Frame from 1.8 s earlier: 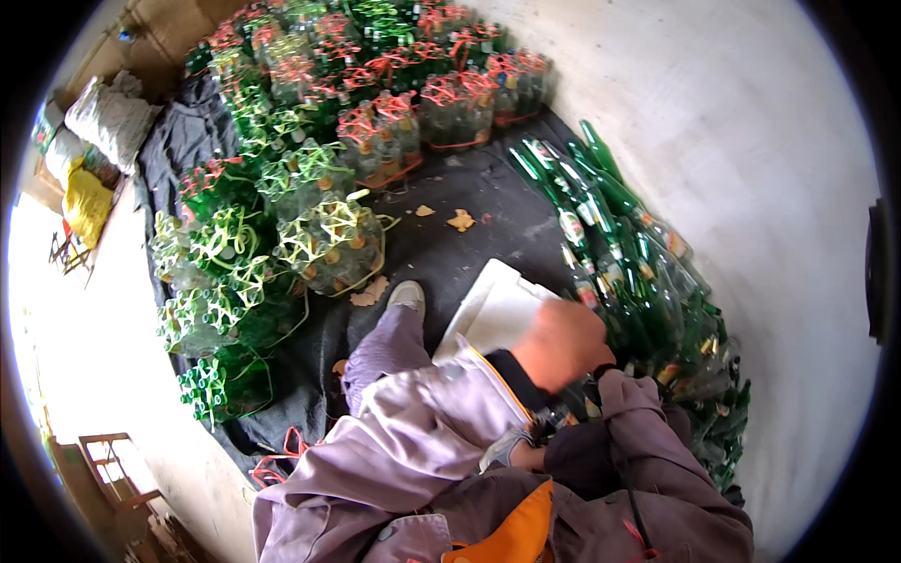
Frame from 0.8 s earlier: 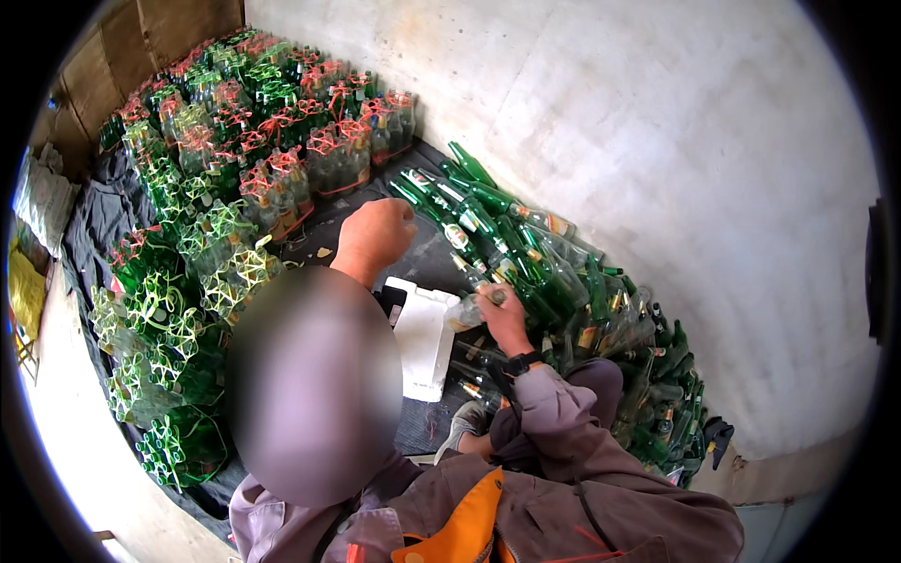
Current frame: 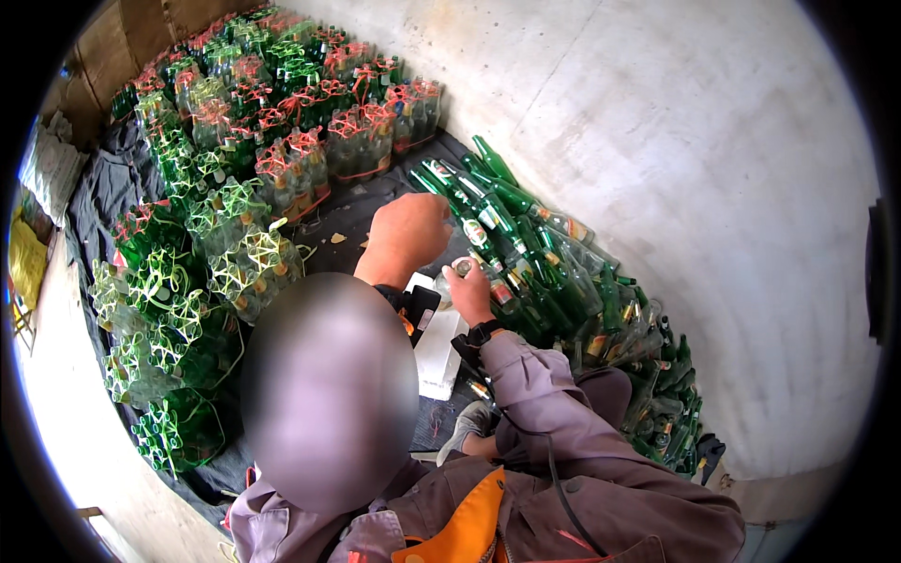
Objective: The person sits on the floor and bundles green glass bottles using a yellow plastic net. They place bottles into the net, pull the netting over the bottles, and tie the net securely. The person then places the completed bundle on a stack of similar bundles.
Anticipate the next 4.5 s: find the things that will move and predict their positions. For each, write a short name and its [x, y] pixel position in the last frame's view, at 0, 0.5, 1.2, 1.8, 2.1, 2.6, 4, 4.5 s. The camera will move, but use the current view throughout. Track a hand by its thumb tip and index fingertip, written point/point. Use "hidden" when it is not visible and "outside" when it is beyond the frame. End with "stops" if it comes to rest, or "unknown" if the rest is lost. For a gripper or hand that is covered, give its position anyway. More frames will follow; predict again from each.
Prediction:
clear glass bottle with gold label: [499, 399] [499, 399] [499, 399] [499, 399] [499, 399] [499, 399] [499, 399] [491, 374]
left hand: [444, 229]/[441, 218] [448, 237]/[444, 225] [460, 258]/[459, 247] [459, 276]/[460, 261] [463, 281]/[461, 269] [463, 278]/[460, 278] [458, 264]/[458, 259] [450, 253]/[449, 248]
right hand: [446, 269]/[455, 267] [447, 271]/[454, 266] [451, 284]/[459, 272] [440, 401]/[443, 402] [444, 404]/[449, 409] [447, 413]/[450, 414] [473, 403]/[476, 399] [481, 378]/[482, 374]

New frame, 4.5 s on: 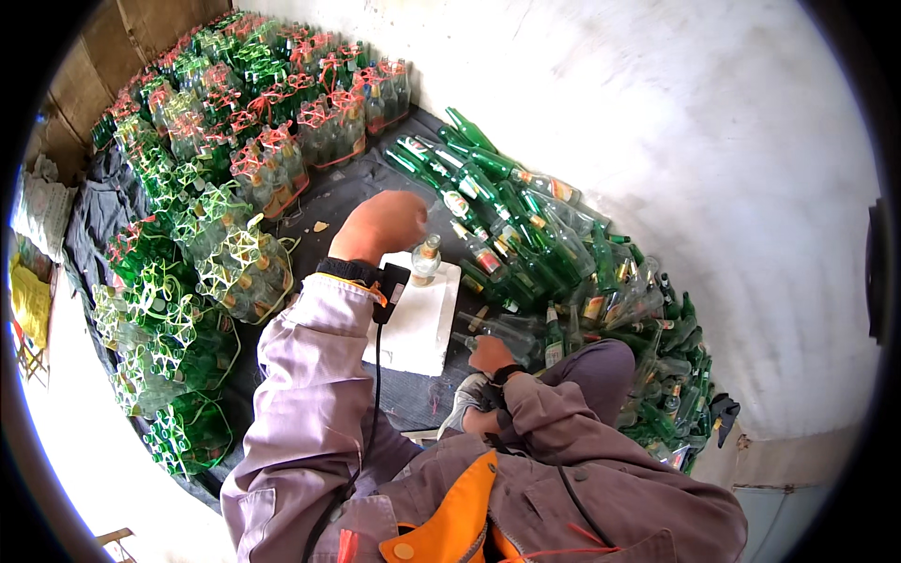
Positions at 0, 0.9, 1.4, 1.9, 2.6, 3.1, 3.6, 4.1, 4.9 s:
clear glass bottle with gold label: [481, 346] [438, 319] [439, 331] [427, 326] [417, 288] stops
left hand: [416, 225]/[417, 220] [404, 236]/[407, 228] [415, 229]/[415, 221] [415, 226]/[417, 218] [413, 225]/[416, 216] [414, 228]/[415, 219] [420, 233]/[420, 226] [411, 240]/[413, 234] [417, 245]/[419, 236]
right hand: [474, 351]/[476, 347] [412, 311]/[420, 308] [427, 331]/[437, 314] [432, 316]/[445, 305] [419, 281]/[433, 273] [420, 279]/[431, 267] [461, 360]/[463, 363] [439, 378]/[441, 386] [459, 362]/[470, 343]

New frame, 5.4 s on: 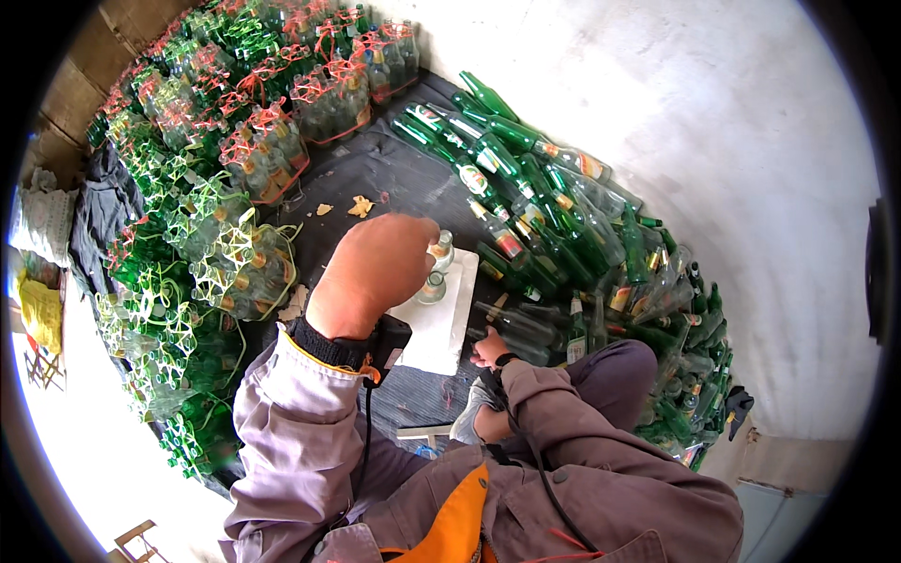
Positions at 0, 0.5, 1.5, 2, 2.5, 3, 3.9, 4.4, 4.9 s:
clear glass bottle: [518, 348] [520, 359] [501, 388] [432, 372] [415, 336] [412, 326] [419, 312] stops
left hand: [423, 256]/[427, 242] [431, 244]/[432, 234] [421, 231]/[423, 216] [414, 229]/[419, 214] [414, 229]/[418, 215] [413, 230]/[417, 216] [415, 238]/[414, 221] [411, 253]/[411, 238] [419, 319]/[417, 301]
right hand: [476, 346]/[484, 327] [477, 358]/[483, 350] [510, 350]/[518, 336] [453, 342]/[460, 326] [424, 322]/[434, 306] [413, 316]/[423, 302] [452, 353]/[458, 343] [459, 360]/[461, 358] [456, 359]/[458, 359]

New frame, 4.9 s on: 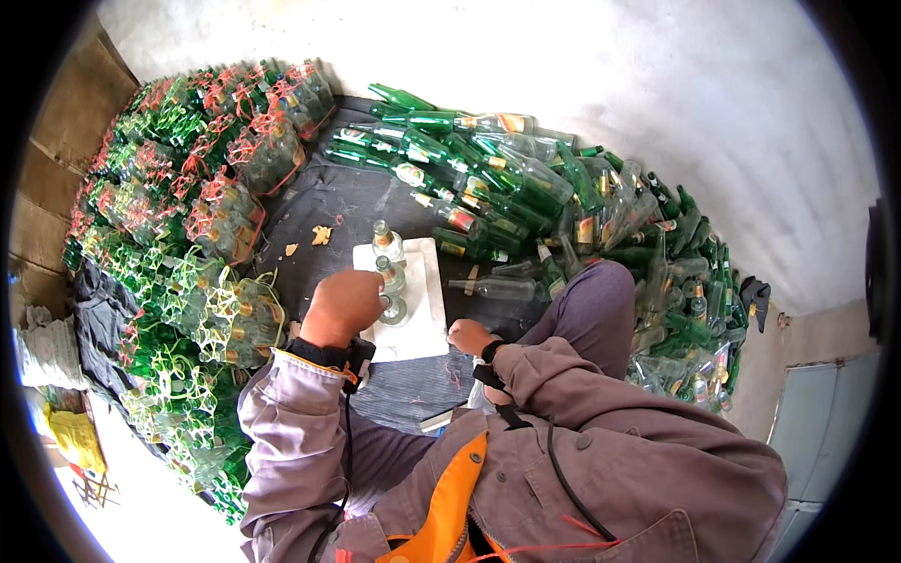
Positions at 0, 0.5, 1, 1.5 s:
left hand: [382, 304]/[376, 290] [391, 310]/[387, 300] [396, 310]/[390, 302] [406, 322]/[399, 311]
right hand: [449, 339]/[451, 338] [447, 337]/[451, 336] [454, 321]/[457, 319] [470, 293]/[468, 283]

